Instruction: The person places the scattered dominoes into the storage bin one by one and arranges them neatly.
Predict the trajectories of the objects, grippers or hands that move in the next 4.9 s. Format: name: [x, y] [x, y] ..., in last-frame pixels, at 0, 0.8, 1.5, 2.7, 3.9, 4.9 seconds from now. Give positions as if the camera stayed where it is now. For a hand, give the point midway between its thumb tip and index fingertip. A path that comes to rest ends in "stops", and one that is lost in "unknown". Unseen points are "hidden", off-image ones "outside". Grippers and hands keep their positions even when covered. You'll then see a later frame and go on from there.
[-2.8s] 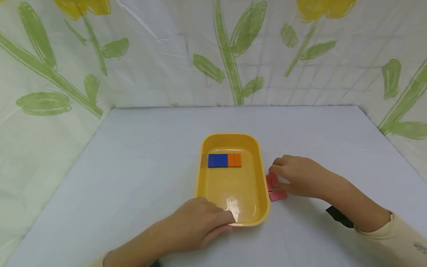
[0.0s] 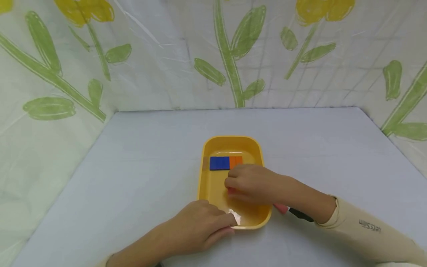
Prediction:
pink domino: [231, 191] [225, 196] [213, 184] [212, 177] stops
right hand: [229, 193] [228, 210] [217, 213] [229, 192] [272, 200] [272, 188]

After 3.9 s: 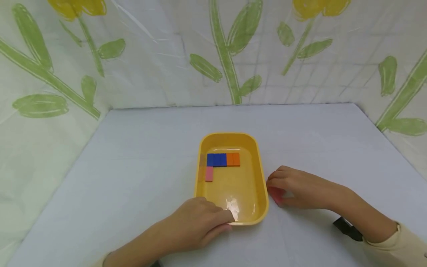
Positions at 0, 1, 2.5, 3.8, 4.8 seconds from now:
pink domino: hidden [272, 177] [224, 202] [216, 176] [216, 173]
right hand: [269, 196] [268, 184] [222, 205] [224, 200] [267, 178]

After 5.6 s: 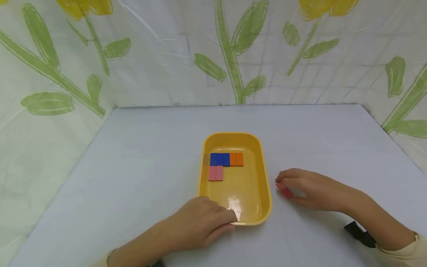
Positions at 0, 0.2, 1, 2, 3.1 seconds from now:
pink domino: [284, 191] [285, 191] [261, 180] hidden [226, 173]
right hand: [282, 196] [281, 196] [257, 184] [227, 197] [231, 193]

